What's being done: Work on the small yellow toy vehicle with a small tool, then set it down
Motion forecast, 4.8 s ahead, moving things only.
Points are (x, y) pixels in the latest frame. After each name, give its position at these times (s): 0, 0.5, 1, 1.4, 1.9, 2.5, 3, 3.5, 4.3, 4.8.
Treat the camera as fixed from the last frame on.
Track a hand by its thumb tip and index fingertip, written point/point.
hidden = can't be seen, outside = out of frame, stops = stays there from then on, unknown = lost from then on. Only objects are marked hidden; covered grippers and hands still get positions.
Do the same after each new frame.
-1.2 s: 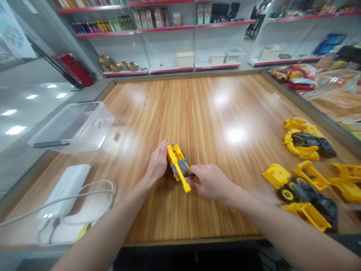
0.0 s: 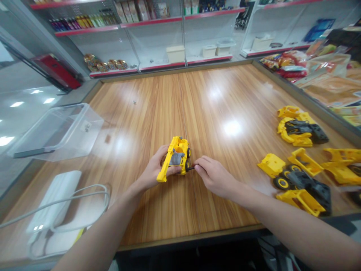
small black screwdriver: (192, 168) (198, 171) (198, 171) (198, 169) (199, 172) (197, 174) stops
left hand: (180, 169)/(178, 149) (180, 167)/(178, 152) (180, 166)/(179, 153) (175, 162)/(178, 153) (178, 166)/(179, 156) (183, 168)/(181, 152) stops
right hand: (197, 167)/(194, 169) (195, 170)/(196, 173) (194, 171)/(195, 174) (194, 170)/(192, 171) (194, 171)/(194, 176) (192, 173)/(193, 178) (193, 174)/(192, 176) (193, 174)/(194, 180) stops

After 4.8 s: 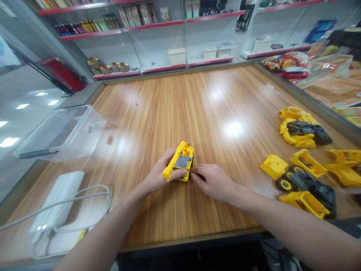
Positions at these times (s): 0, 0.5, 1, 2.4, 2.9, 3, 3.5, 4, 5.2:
small black screwdriver: (198, 176) (197, 169) (209, 178) (231, 199) (234, 199) (233, 200) (237, 217) hidden (214, 216)
right hand: (194, 175)/(196, 180) (194, 171)/(198, 174) (209, 178)/(214, 175) (236, 206)/(235, 200) (236, 205)/(235, 200) (236, 206)/(236, 201) (232, 235)/(233, 224) (153, 231)/(156, 223) (208, 218)/(209, 219)

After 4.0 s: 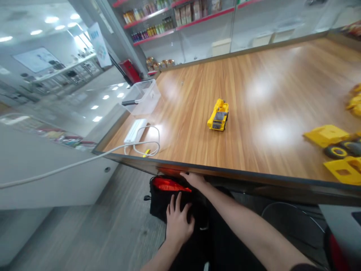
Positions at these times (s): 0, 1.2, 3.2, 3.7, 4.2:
small black screwdriver: hidden (237, 183) hidden (244, 189) (238, 209)
right hand: (183, 175)/(186, 173) (231, 183)/(232, 185) unknown

